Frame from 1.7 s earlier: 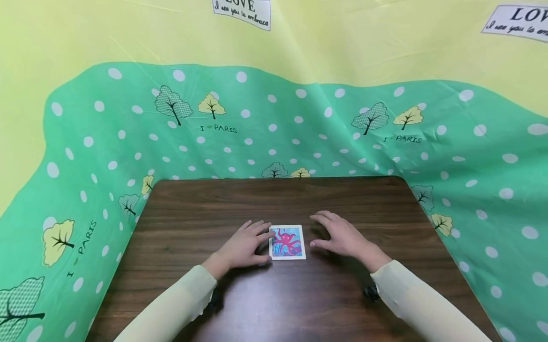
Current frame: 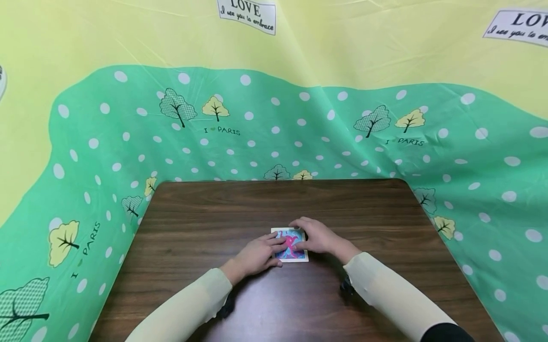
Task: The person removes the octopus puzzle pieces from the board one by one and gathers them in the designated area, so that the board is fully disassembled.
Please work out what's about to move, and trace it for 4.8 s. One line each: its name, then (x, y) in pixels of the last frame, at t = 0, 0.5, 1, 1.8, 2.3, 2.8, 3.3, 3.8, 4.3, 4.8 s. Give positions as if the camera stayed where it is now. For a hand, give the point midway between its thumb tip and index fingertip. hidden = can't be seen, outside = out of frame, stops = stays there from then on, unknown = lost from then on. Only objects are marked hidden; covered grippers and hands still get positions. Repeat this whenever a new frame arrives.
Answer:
right hand: (299, 238) (300, 238) (300, 238) (301, 238) (298, 239) (300, 241) (300, 238) (302, 232) (302, 233) (308, 230)

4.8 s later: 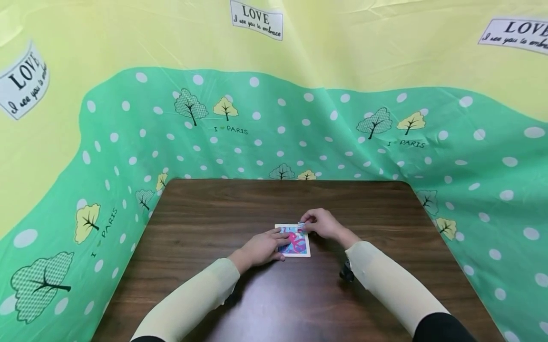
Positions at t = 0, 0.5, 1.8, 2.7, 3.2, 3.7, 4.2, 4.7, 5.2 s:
light blue corner puzzle piece: (302, 228) (326, 224) (353, 225) stops
right hand: (311, 226) (336, 222) (363, 222) (364, 225) (363, 222) (337, 220) (308, 231) (301, 232) (301, 232)

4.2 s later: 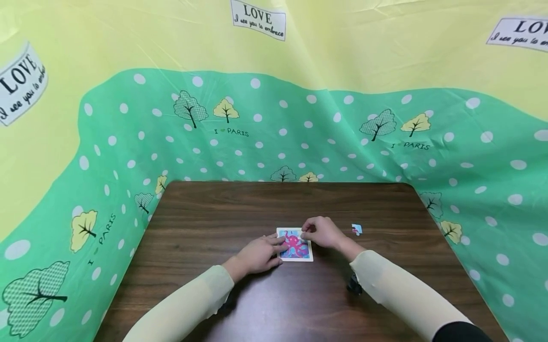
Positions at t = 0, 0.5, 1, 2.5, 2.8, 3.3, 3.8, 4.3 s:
blue and pink edge puzzle piece: (293, 235) (293, 235) (293, 235) (292, 233) (292, 233) (292, 233) (296, 228) (312, 222)
right hand: (311, 235) (303, 236) (304, 236) (303, 234) (304, 233) (303, 234) (308, 229) (324, 222)

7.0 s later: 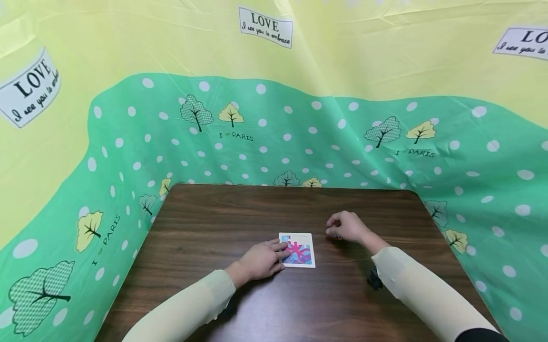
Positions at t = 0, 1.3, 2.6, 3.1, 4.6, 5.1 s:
blue corner puzzle piece with dark markings: (286, 238) (286, 238) (286, 238) (285, 238) (287, 237) (300, 232)
right hand: (337, 230) (297, 243) (295, 239) (296, 237) (298, 236) (311, 229)

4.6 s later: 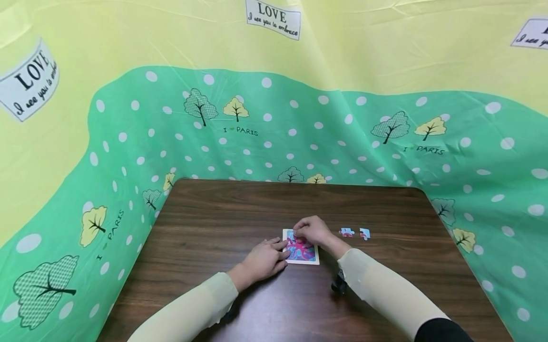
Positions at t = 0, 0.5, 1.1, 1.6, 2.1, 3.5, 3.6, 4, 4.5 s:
blue corner puzzle piece with dark markings: (291, 234) (304, 229) (328, 227) (328, 230) (328, 231) hidden hidden hidden hidden
right hand: (302, 233) (316, 226) (340, 224) (340, 227) (340, 229) (321, 242) (320, 244) (317, 245) (316, 248)

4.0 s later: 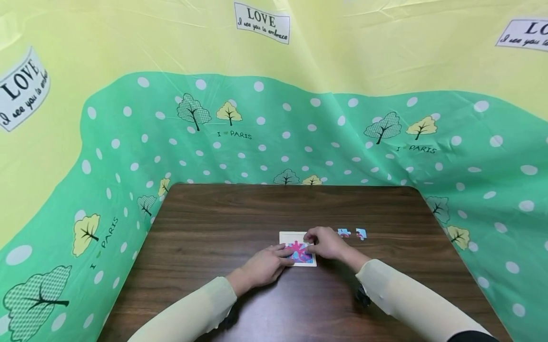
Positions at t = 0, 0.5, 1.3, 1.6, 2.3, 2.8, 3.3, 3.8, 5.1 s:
puzzle piece with pink tentacle: (307, 248) (307, 248) (307, 248) (306, 248) (306, 247) (307, 244) (321, 243) (345, 245) (364, 249)
right hand: (313, 247) (312, 250) (311, 250) (312, 250) (313, 248) (313, 246) (328, 242) (356, 245) (373, 250)

